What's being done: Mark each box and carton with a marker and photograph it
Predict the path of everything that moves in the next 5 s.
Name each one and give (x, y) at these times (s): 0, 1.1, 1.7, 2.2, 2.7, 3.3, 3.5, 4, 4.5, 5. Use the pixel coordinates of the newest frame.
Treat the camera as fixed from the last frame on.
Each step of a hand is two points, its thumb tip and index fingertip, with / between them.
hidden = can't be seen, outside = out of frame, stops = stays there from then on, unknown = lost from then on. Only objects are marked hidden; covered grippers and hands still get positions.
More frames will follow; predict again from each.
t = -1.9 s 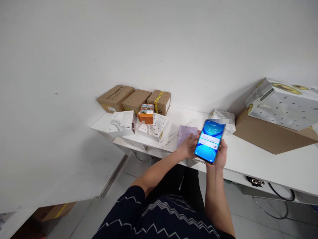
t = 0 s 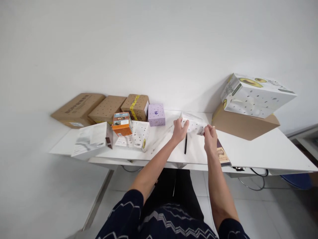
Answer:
small white avocado-print box: (194, 124) (167, 143) (161, 140) (161, 141) (166, 140) (181, 144) (182, 143) stops
black marker pen: (186, 144) (186, 144) (186, 143) (189, 142) (193, 145) (202, 147) (202, 147) (202, 148) (202, 148) (211, 142)
left hand: (187, 122)/(184, 120) (156, 151)/(156, 145) (164, 153)/(159, 146) (166, 156)/(159, 147) (168, 157)/(167, 148) (186, 159)/(199, 158) (187, 159)/(202, 157) (191, 158)/(205, 156) (192, 159)/(203, 153) (192, 162)/(194, 152)
right hand: (204, 129)/(204, 126) (176, 153)/(175, 146) (183, 148)/(187, 142) (188, 147)/(186, 142) (191, 148)/(192, 143) (201, 145)/(201, 145) (201, 146)/(201, 145) (200, 146)/(202, 145) (200, 147)/(202, 145) (211, 136)/(210, 139)

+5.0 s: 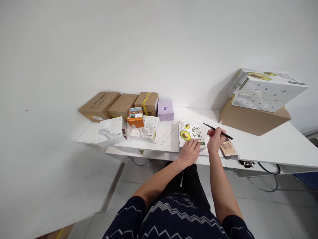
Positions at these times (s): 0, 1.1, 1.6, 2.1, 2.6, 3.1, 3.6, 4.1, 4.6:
smartphone: (227, 147) (227, 147) (227, 147) (227, 147) (227, 147) (224, 143) (226, 139) (194, 129) (194, 130)
small white avocado-print box: (191, 135) (188, 134) (187, 134) (191, 135) (191, 135) (191, 135) (192, 135) (182, 131) (182, 131)
black marker pen: (218, 131) (196, 123) (195, 123) (218, 122) (203, 132) stops
left hand: (199, 151)/(201, 143) (194, 144)/(192, 147) (194, 144)/(192, 147) (194, 144)/(192, 147) (194, 144)/(192, 147) (194, 144)/(192, 148) (194, 144)/(192, 147) (187, 137)/(184, 146) (189, 137)/(185, 146)
right hand: (217, 127)/(217, 130) (189, 124)/(188, 126) (189, 124)/(188, 127) (211, 121)/(208, 123) (202, 135)/(203, 135) (218, 143)/(226, 139) (228, 136)/(226, 134) (201, 125)/(188, 125) (199, 126)/(189, 125)

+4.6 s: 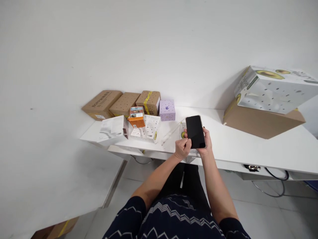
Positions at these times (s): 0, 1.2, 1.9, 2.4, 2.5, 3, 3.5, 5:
smartphone: (196, 132) (195, 134) (194, 134) (224, 142) (230, 148) (226, 144) (228, 148) (228, 148)
small white avocado-print box: (183, 131) (183, 131) (183, 131) (193, 137) (193, 137) (190, 128) (184, 108) (185, 108)
large white avocado-print box: (275, 90) (275, 90) (275, 90) (275, 90) (275, 90) (275, 90) (275, 90) (188, 131)
left hand: (190, 139)/(185, 148) (188, 143)/(184, 151) (189, 143)/(185, 151) (191, 145)/(186, 152) (194, 147)/(191, 150) (193, 141)/(195, 132) (189, 118)/(195, 112) unknown
right hand: (201, 128)/(191, 126) (199, 128)/(187, 128) (198, 128)/(188, 128) (231, 138)/(219, 133) (236, 143)/(228, 140) (229, 141)/(227, 141) (281, 118)/(286, 116) (201, 150)/(202, 143)

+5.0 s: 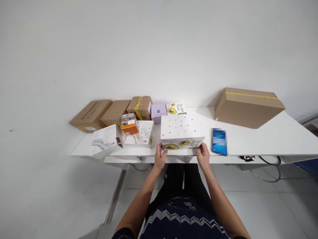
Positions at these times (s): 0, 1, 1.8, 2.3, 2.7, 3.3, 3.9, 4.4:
black marker pen: hidden hidden hidden hidden hidden hidden (213, 120) (208, 110)
right hand: (197, 148)/(197, 141) (199, 149)/(199, 145) (202, 141)/(200, 137) (202, 145)/(200, 139) (196, 148)/(196, 145) (202, 139)/(204, 137) (210, 126)/(210, 128) (198, 108)/(197, 110)

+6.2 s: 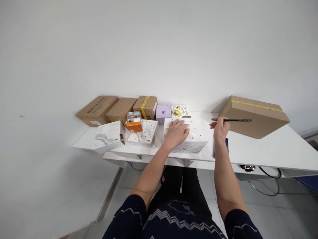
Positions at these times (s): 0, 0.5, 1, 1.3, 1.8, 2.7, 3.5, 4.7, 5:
smartphone: (226, 146) (226, 146) (222, 147) (223, 148) (224, 164) (224, 173) (199, 142) (204, 140) (234, 152)
large white avocado-print box: (185, 135) (185, 136) (185, 136) (185, 137) (185, 136) (185, 135) (178, 137) (182, 136) (185, 136)
right hand: (218, 118)/(213, 120) (203, 143)/(203, 141) (225, 151)/(233, 153) (225, 154)/(229, 155) (227, 173)/(228, 172) (231, 169)/(214, 162) (204, 132)/(188, 130) (212, 135)/(196, 130) (240, 148)/(230, 141)

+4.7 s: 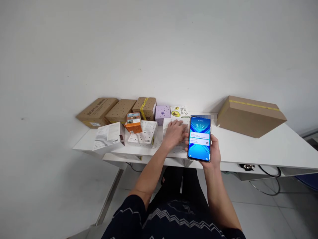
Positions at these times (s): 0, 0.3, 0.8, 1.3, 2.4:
smartphone: (200, 138) (232, 150) (228, 148) (228, 148) (232, 151)
large white avocado-print box: (181, 136) (184, 136) (184, 135) (184, 135) (174, 101)
right hand: (210, 134)/(195, 129) (238, 147)/(229, 140) (224, 149)/(230, 144) (220, 149)/(224, 144) (190, 113)/(191, 107)

